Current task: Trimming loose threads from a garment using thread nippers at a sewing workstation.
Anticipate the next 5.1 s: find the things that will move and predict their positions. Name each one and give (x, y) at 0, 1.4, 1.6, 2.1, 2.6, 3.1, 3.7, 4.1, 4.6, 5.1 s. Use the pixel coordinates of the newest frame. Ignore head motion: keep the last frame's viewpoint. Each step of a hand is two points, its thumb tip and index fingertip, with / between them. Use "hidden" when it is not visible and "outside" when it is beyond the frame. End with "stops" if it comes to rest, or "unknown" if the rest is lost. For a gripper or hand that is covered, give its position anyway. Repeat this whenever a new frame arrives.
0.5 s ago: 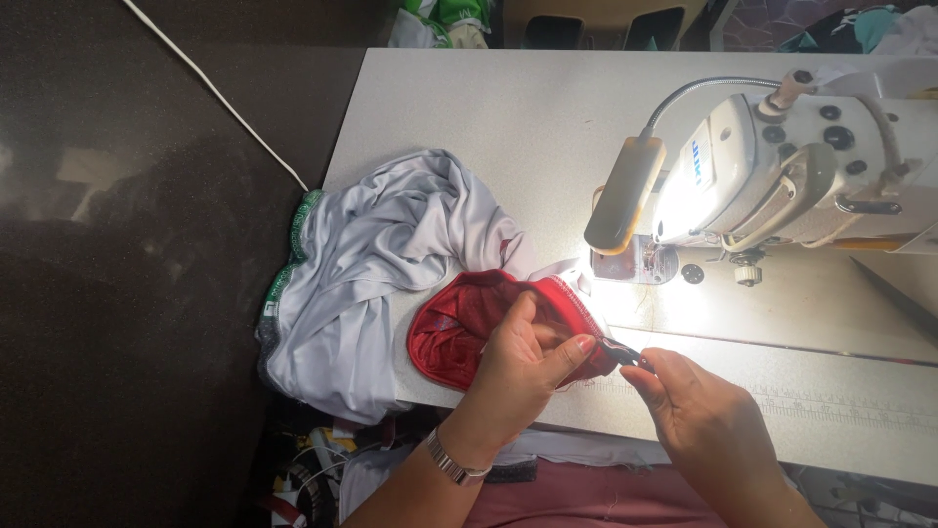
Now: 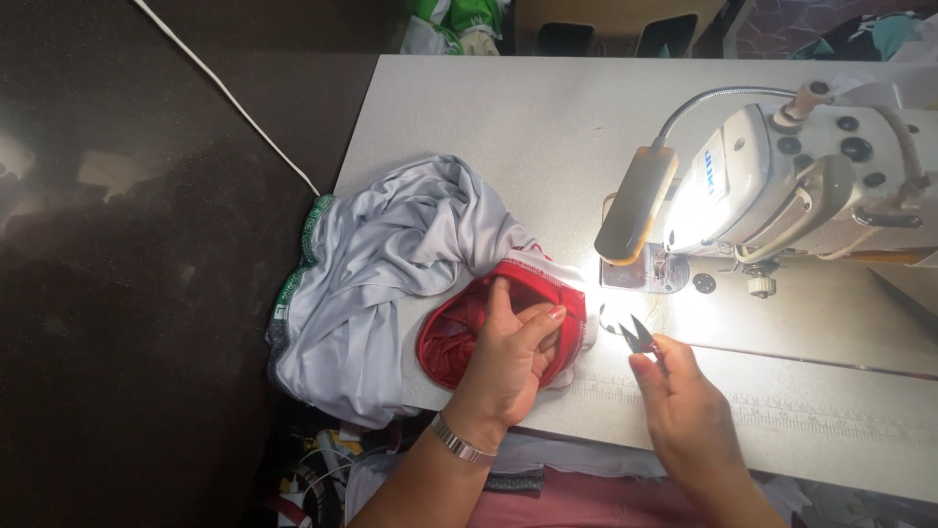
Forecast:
red-handled thread nippers: (646, 345) (633, 322) (656, 323) (715, 339) (684, 349) (654, 358) (635, 349) (637, 347) (688, 375) (694, 351)
white garment with red trim and lining: (495, 326) (510, 322) (513, 324) (510, 321) (508, 313) (511, 328) (510, 328) (511, 328) (525, 332) (533, 345)
left hand: (559, 311)/(512, 267) (601, 333)/(566, 290) (588, 320)/(542, 277) (574, 312)/(515, 272) (558, 298)/(499, 249) (590, 324)/(569, 278) (600, 336)/(580, 297) (600, 336)/(579, 304) (597, 332)/(577, 286) (608, 344)/(580, 294)
right hand: (642, 362)/(650, 344) (625, 348)/(638, 341) (646, 351)/(653, 332) (665, 350)/(669, 365) (889, 448)/(906, 420) (656, 372)/(638, 359) (630, 364)/(614, 355) (641, 361)/(624, 367) (624, 382)/(668, 342) (645, 349)/(664, 369)

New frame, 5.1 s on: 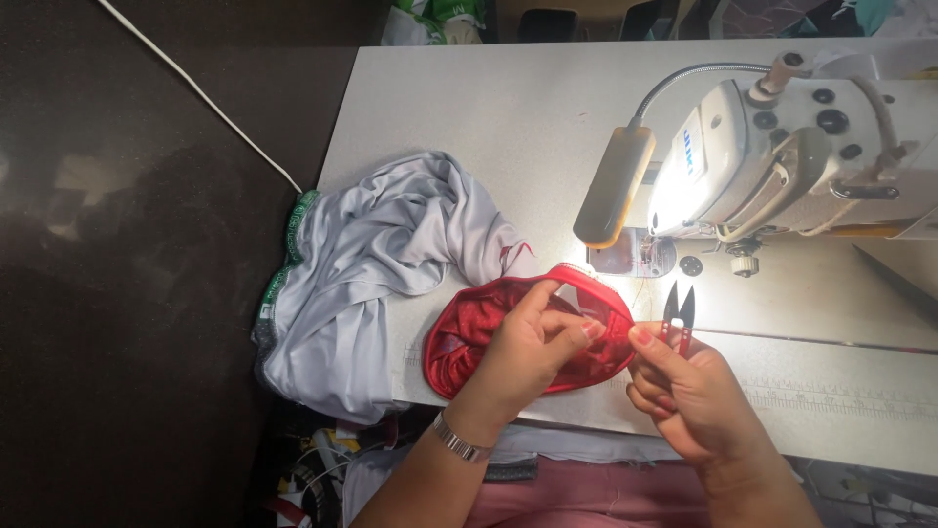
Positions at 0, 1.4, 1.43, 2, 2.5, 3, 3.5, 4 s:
red-handled thread nippers: (676, 329) (633, 337) (644, 334) (690, 335) (698, 360) (789, 351) stops
white garment with red trim and lining: (520, 331) (519, 330) (519, 330) (547, 315) (567, 354) (566, 356) (495, 361) (438, 333)
left hand: (594, 328)/(567, 279) (593, 333)/(557, 282) (594, 333)/(559, 282) (559, 277)/(543, 263) (626, 407)/(623, 315) (497, 356)/(456, 366) (337, 320)/(323, 321) (290, 247)/(331, 231)
right hand: (633, 332)/(652, 351) (639, 353)/(635, 347) (643, 350)/(636, 339) (660, 357)/(640, 356) (678, 379)/(682, 360) (742, 347)/(769, 312) (640, 392)/(641, 390) (593, 423)/(613, 385)

